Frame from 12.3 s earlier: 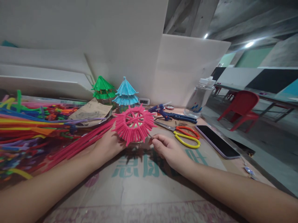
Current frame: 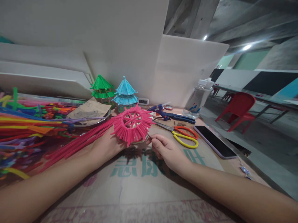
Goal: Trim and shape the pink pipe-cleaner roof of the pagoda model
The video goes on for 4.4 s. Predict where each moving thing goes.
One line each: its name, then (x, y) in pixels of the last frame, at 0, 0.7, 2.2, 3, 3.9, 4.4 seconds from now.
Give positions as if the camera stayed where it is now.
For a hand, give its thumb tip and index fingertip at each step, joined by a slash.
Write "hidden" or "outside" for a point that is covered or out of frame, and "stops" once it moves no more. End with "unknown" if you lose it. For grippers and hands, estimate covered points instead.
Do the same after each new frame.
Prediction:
left hand: (124, 128)/(132, 123) (124, 129)/(131, 122) (128, 133)/(134, 126) (127, 129)/(134, 126) (129, 133)/(133, 129) (131, 137)/(134, 124)

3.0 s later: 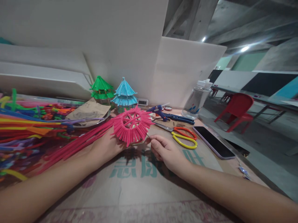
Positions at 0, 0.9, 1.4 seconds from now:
left hand: (126, 130)/(133, 127) (129, 134)/(133, 130) (130, 137)/(134, 125)

